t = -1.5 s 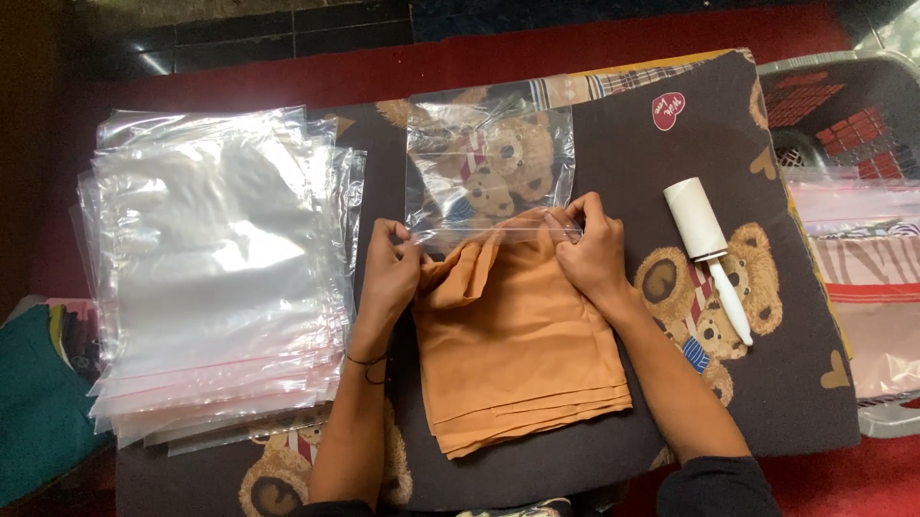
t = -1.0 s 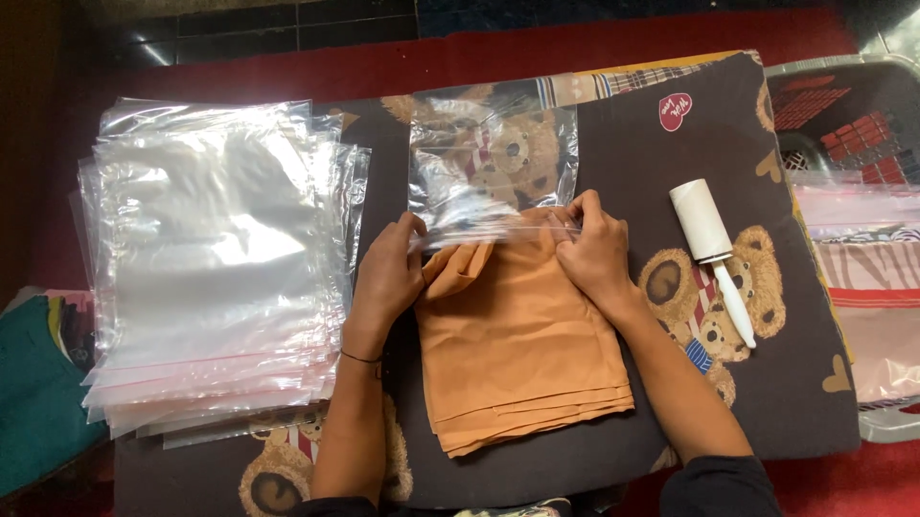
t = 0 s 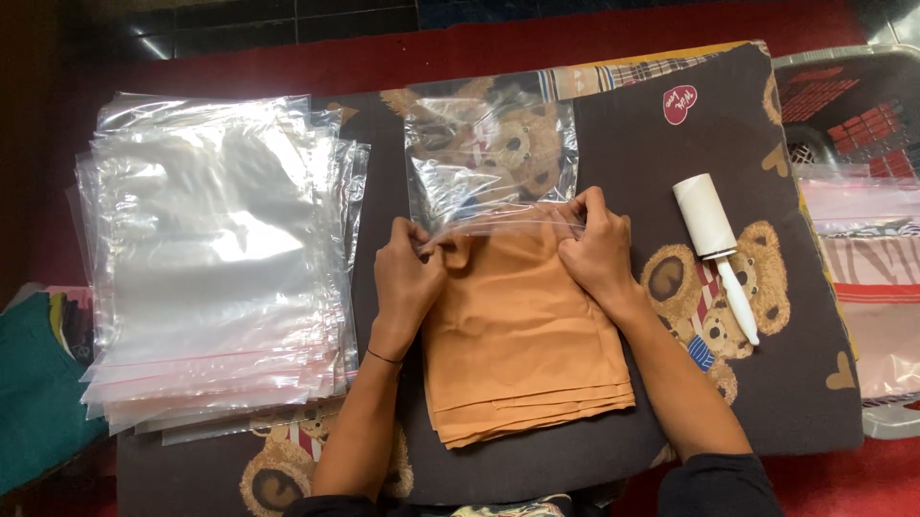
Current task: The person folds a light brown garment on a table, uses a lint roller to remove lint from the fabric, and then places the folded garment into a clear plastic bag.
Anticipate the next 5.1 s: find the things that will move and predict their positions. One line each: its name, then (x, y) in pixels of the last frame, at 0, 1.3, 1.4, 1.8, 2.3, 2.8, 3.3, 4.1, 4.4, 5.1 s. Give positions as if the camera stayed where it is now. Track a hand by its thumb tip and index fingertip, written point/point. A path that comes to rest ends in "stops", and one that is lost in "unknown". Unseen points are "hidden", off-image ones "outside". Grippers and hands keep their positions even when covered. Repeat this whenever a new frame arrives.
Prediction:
folded light brown garment: (523, 326) (514, 311) (515, 310) (515, 310) (511, 307) (510, 290) (508, 284) (505, 283) (505, 273) (504, 260)
left hand: (437, 251)/(426, 239) (422, 239)/(414, 233) (428, 237)/(413, 233) (422, 246)/(415, 241) (421, 258)/(410, 238) (419, 249)/(412, 238) (418, 241)/(408, 238) (425, 265)/(413, 241) (430, 248)/(413, 240) (424, 267)/(416, 251)
right hand: (550, 212)/(576, 213) (569, 217)/(579, 215) (563, 217)/(575, 214) (575, 210)/(589, 207) (571, 232)/(583, 210) (570, 228)/(583, 217) (571, 225)/(582, 221) (571, 243)/(582, 224) (567, 243)/(584, 224) (578, 250)/(585, 228)

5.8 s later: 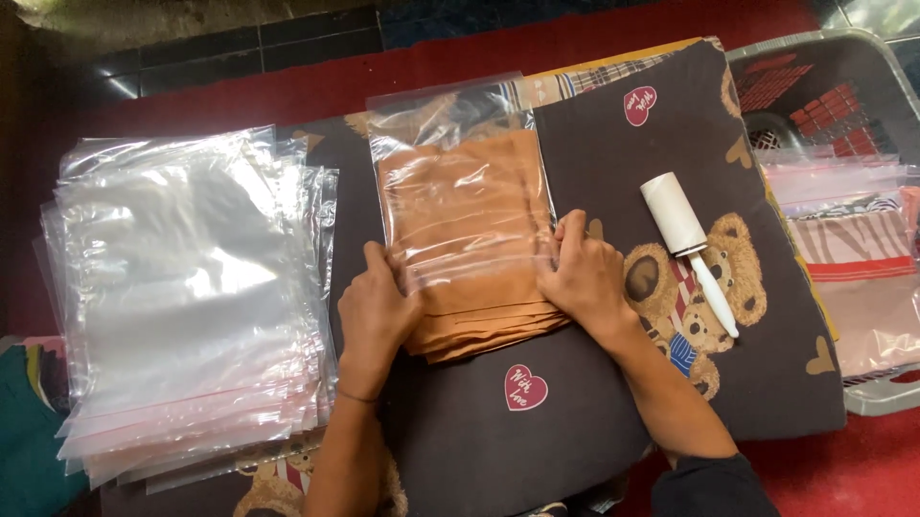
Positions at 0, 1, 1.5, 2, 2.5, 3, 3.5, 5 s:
folded light brown garment: (473, 246) (463, 209) (464, 200) (457, 198) (460, 191) (463, 192) (473, 212) (472, 226)
clear plastic zip bag: (463, 181) (461, 182) (461, 185) (456, 192) (459, 193) (463, 197) (473, 217) (472, 233)
left hand: (407, 281)/(392, 267) (410, 293)/(392, 269) (412, 287)/(400, 268) (410, 283)/(400, 270) (403, 273)/(400, 273) (404, 264)/(393, 272) (422, 304)/(408, 282) (420, 339)/(413, 328)
right hand: (544, 248)/(562, 234) (547, 249)/(559, 234) (552, 250)/(558, 236) (547, 245)/(554, 237) (549, 241)/(551, 245) (542, 246)/(555, 247) (570, 276)/(564, 252) (569, 316)/(561, 291)

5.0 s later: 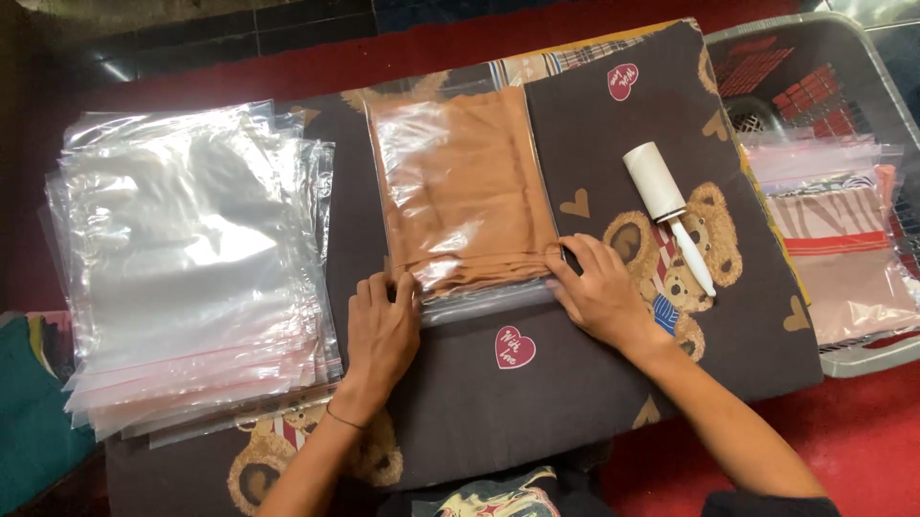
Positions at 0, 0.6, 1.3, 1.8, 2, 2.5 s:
left hand: (413, 301)/(406, 288) (423, 284)/(434, 267) (425, 252)/(435, 246) stops
right hand: (554, 277)/(547, 253) (569, 297)/(568, 288) (567, 290)/(570, 281) (555, 289)/(555, 281) (547, 294)/(545, 285) (538, 297)/(537, 288)

